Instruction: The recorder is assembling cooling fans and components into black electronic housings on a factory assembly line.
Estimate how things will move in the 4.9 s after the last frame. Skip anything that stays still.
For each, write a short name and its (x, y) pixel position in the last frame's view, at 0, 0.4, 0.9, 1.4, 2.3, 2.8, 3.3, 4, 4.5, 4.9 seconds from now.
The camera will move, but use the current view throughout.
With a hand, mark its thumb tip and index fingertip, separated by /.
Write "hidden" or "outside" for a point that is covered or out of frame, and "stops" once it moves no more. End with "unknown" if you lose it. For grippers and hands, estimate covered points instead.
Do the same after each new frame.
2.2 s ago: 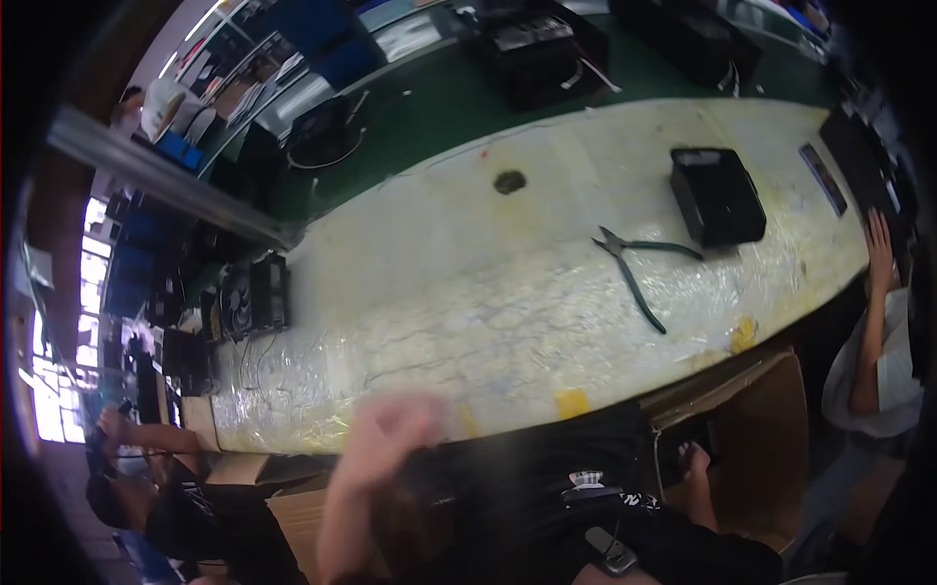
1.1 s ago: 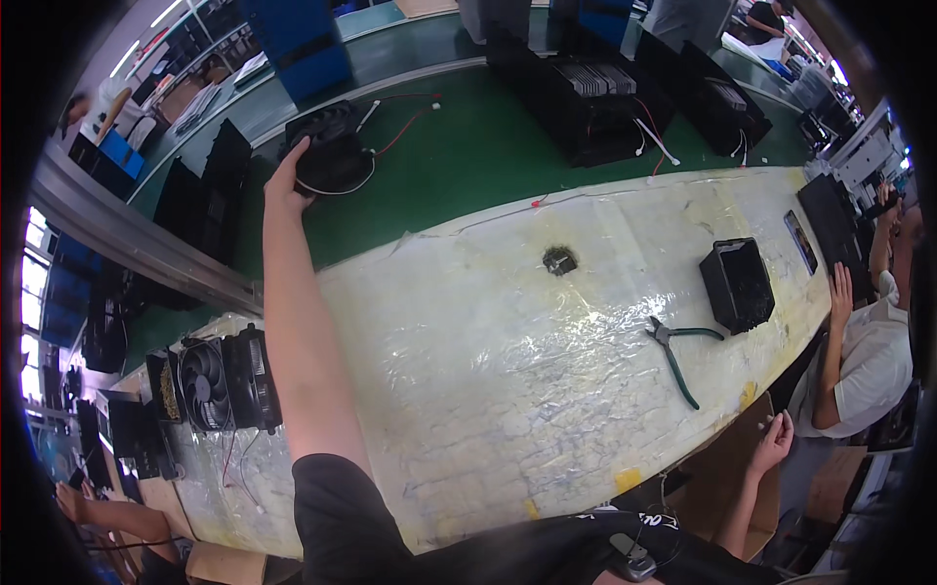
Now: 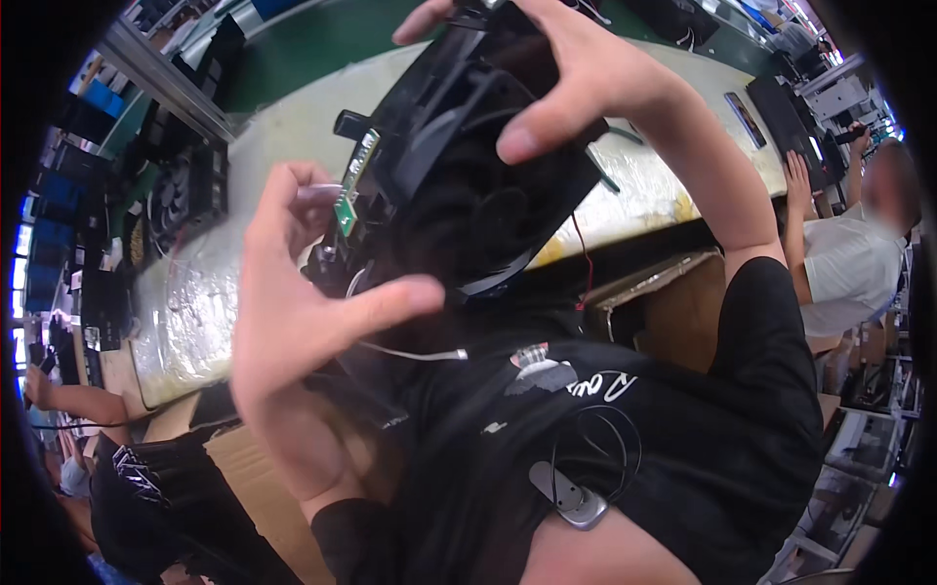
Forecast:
black fan and heatsink assembly: (461, 168) (560, 212) (536, 186) (484, 165) (484, 159) (468, 148) (437, 164) (423, 162) (440, 163) (439, 164)
black cable tie: hidden hidden hidden hidden hidden (543, 105) (382, 184) (373, 189) (393, 131) (390, 131)
left hand: (431, 290)/(345, 195) (413, 263)/(398, 215) (393, 255)/(398, 225) (370, 219)/(363, 203) (365, 219)/(357, 200) (362, 219)/(330, 190) (374, 216)/(391, 216) (374, 218)/(395, 214) (366, 219)/(370, 203) unknown
right hand: (515, 156)/(408, 35) (595, 193)/(545, 75) (555, 155)/(537, 100) (467, 122)/(491, 124) (677, 108)/(682, 100) (563, 112)/(568, 111) (394, 194)/(390, 186) (389, 181)/(375, 172) (390, 101)/(390, 104) (381, 92)/(382, 97)

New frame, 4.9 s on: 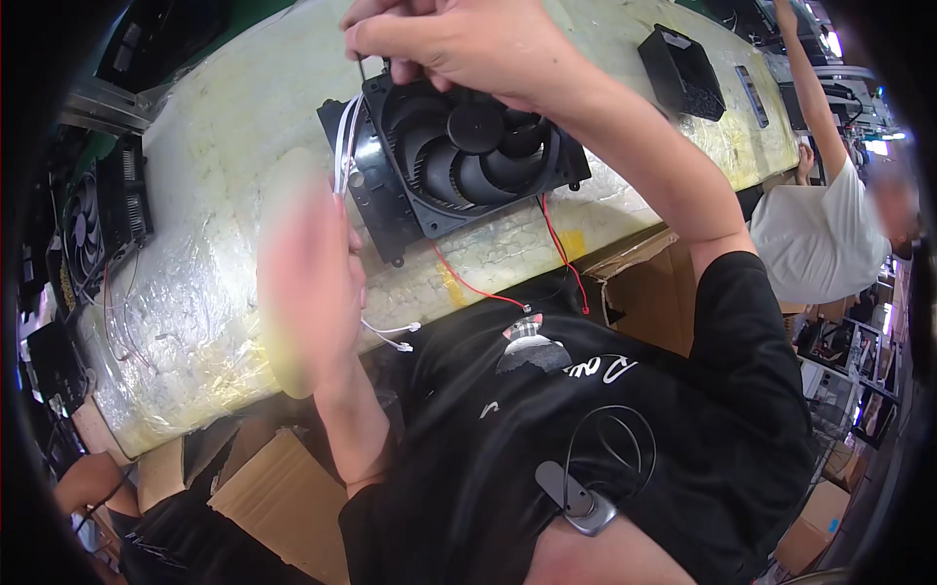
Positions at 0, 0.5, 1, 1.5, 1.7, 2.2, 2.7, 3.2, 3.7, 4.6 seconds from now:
black cable tie: (365, 88) (348, 116) (357, 158) hidden hidden hidden (362, 178) (360, 176) (362, 178) (387, 194)
right hand: (354, 33)/(352, 39) (333, 59)/(335, 65) (354, 134)/(348, 95) (400, 168)/(399, 154) (400, 165)/(398, 156) (392, 168)/(393, 158) (387, 165)/(389, 156) (386, 164)/(389, 158) (386, 167)/(392, 160) (418, 215)/(431, 203)

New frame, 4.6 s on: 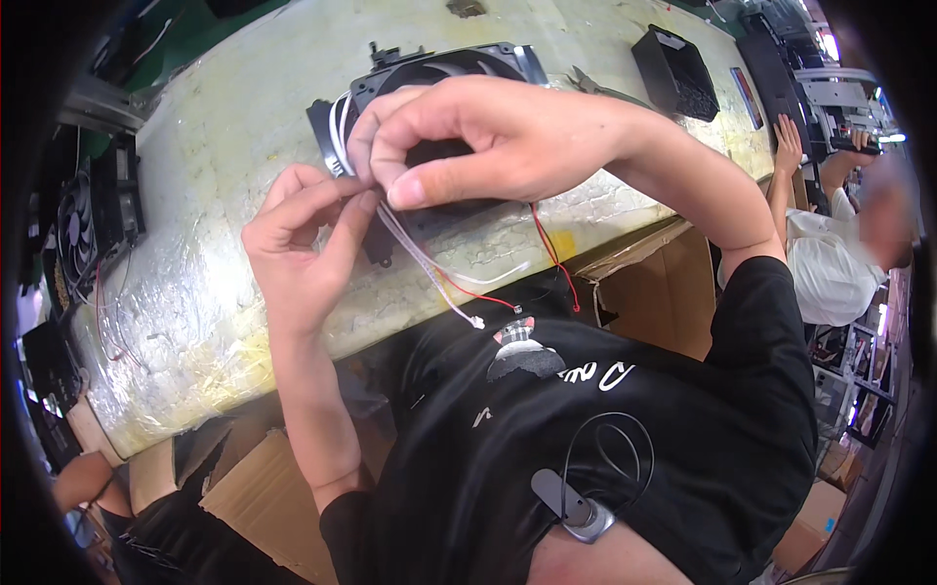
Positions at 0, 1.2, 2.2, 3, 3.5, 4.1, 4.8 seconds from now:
black fan and heatsink assembly: (436, 154) (410, 142) (479, 108) (453, 96) (684, 122) (558, 173) (529, 170)
black plastic housing shell: hidden hidden hidden outside outside (360, 89) (377, 99)
green-handled cutting pliers: (600, 91) (438, 149) (597, 84) (575, 80) stops
black cable tie: (375, 190) (317, 168) hidden hidden hidden hidden hidden
left hand: (367, 200)/(367, 178) (332, 183)/(332, 177) (287, 374)/(291, 378) outside outside (276, 126)/(257, 122) (288, 222)/(304, 175)
right hand: (404, 210)/(418, 198) (507, 156)/(465, 124) (590, 80)/(609, 43) (554, 132)/(532, 42) (776, 176)/(723, 117) (695, 178)/(605, 147) (621, 164)/(538, 132)

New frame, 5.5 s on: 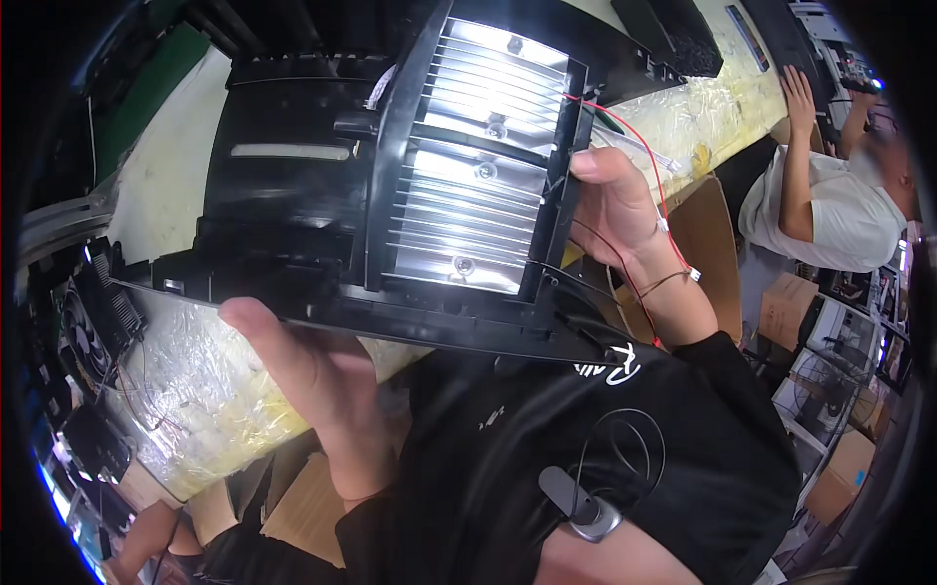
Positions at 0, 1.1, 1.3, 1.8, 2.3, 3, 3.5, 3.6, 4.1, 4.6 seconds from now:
black fan and heatsink assembly: (476, 175) outside outside outside stops
black fan and heatsink assembly: hidden hidden hidden (145, 24) hidden (40, 341) (480, 220) (504, 211) (450, 212) (334, 197)
black plastic housing shell: (322, 183) outside outside outside stops

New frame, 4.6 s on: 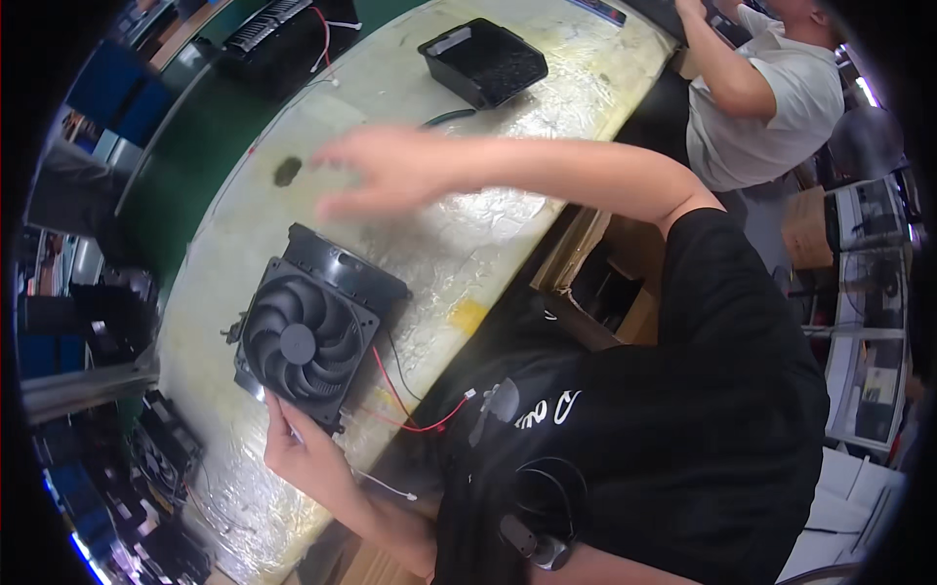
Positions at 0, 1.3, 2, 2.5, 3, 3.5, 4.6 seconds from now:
black fan and heatsink assembly: (310, 333) (317, 340) (327, 330) (332, 336) (334, 335) (321, 350) (324, 346)
black cable tie: hidden (423, 64) (236, 351) (260, 384) (263, 383) hidden hidden
left hand: (287, 401)/(268, 386) (294, 423)/(282, 401) (300, 420)/(292, 394) (302, 421)/(296, 394) (304, 419)/(297, 393) (316, 435)/(311, 403) (312, 430)/(290, 412)
right hand: (334, 207)/(329, 164) (430, 38)/(412, 31) (221, 335)/(239, 340) (228, 356)/(228, 350) (241, 358)/(233, 356) (266, 387)/(268, 376) (285, 380)/(279, 376)

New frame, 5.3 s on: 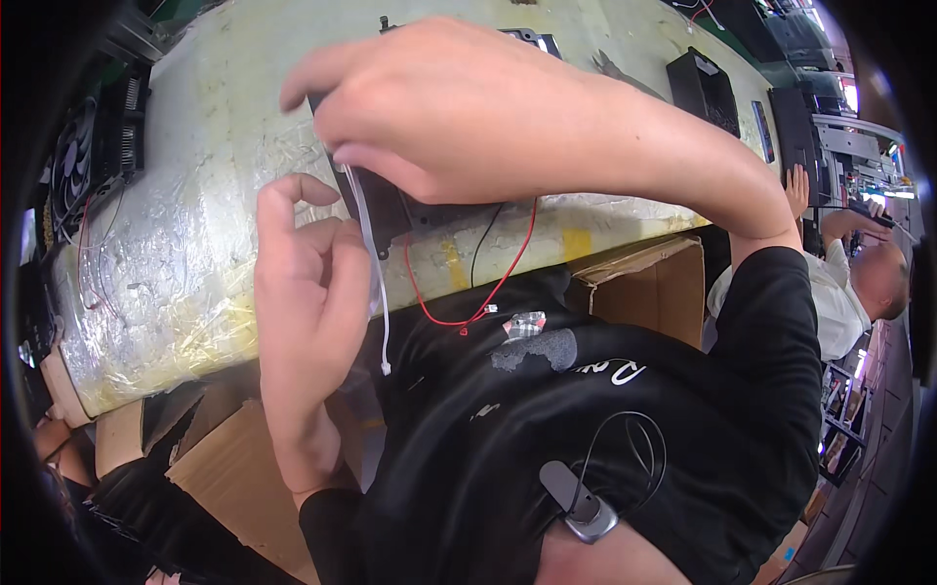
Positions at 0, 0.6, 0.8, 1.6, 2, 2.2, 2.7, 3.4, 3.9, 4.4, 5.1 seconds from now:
black fan and heatsink assembly: (447, 143) (446, 140) (446, 139) (446, 138) (462, 140) (476, 129) (468, 127) (459, 135) (451, 134) (493, 126) (416, 136)
green-handled cutting pliers: (622, 76) (622, 76) (622, 76) (622, 76) (622, 76) (622, 76) (622, 94) (605, 142) (403, 165) (406, 169) (609, 83)
black cable tie: hidden hidden (344, 168) (343, 158) (370, 193) (345, 183) (331, 182) (307, 159) (304, 156) hidden hidden
left hand: (349, 237)/(336, 195) (338, 211)/(340, 182) (349, 204)/(339, 170) (373, 182)/(335, 144) (382, 208)/(371, 195) (354, 209)/(351, 187) (331, 192)/(331, 169) (326, 176)/(328, 161) (327, 169)/(329, 159) (217, 239)/(228, 229) (295, 354)/(291, 361)
right hand: (372, 126)/(368, 112) (366, 149)/(366, 136) (377, 152)/(375, 146) (382, 145)/(371, 141) (402, 190)/(397, 177) (389, 214)/(385, 203) (600, 107)/(635, 72) (625, 162)/(591, 83) (486, 181)/(476, 161) (478, 197)/(447, 149) (477, 200)/(429, 131)

